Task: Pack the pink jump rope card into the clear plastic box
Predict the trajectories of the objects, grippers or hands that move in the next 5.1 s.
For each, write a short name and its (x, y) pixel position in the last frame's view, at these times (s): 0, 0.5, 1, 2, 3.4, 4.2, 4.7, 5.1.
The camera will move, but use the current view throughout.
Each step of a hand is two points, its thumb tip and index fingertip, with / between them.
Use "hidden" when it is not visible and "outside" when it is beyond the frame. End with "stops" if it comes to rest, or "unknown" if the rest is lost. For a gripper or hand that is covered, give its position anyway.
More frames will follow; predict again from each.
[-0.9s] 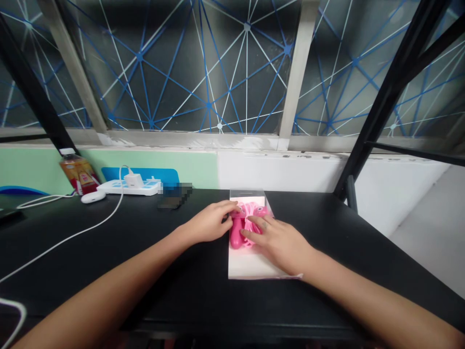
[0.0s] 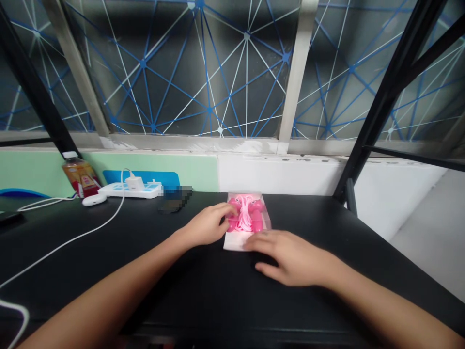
left hand: (228, 221)/(240, 218) (238, 229)/(241, 219) (235, 226)/(239, 218) (239, 228)/(241, 219) (239, 233)/(244, 220) (235, 228)/(243, 216) (226, 229)/(244, 219) (231, 225)/(243, 219)
right hand: (258, 266)/(243, 249) (265, 229)/(260, 212) (264, 228)/(264, 221) (266, 229)/(260, 218) (266, 233)/(259, 224) (263, 230)/(256, 220) (274, 231)/(257, 220) (274, 233)/(256, 220)

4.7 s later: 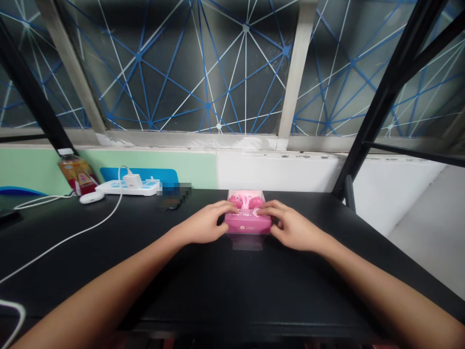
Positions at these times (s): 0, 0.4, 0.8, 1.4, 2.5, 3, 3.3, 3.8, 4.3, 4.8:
pink jump rope on card: (247, 213) (247, 214) (247, 215) (247, 222) (253, 229) (257, 235) (250, 243) stops
clear plastic box: (247, 210) (247, 211) (247, 212) (246, 211) (249, 197) (250, 187) (244, 192) stops
left hand: (224, 224)/(243, 214) (229, 221)/(241, 214) (234, 216)/(242, 214) (233, 210)/(241, 216) (238, 201)/(239, 199) (237, 200)/(236, 198) (238, 224)/(235, 218) (235, 224)/(236, 220) (234, 228)/(233, 222) (238, 223)/(237, 215)
right hand: (273, 227)/(256, 215) (272, 228)/(255, 216) (273, 230)/(257, 217) (271, 248)/(258, 214) (266, 287)/(266, 291) (273, 214)/(268, 215) (259, 228)/(257, 214) (262, 224)/(257, 218) (264, 226)/(256, 218) (250, 279)/(235, 236)

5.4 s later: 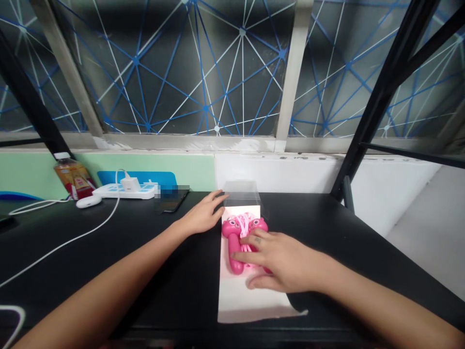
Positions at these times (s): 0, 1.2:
pink jump rope on card: (248, 253) (248, 242)
clear plastic box: (240, 195) (244, 205)
left hand: (225, 207)/(230, 196) (227, 219)/(234, 215)
right hand: (251, 291)/(233, 259) (247, 304)/(234, 257)

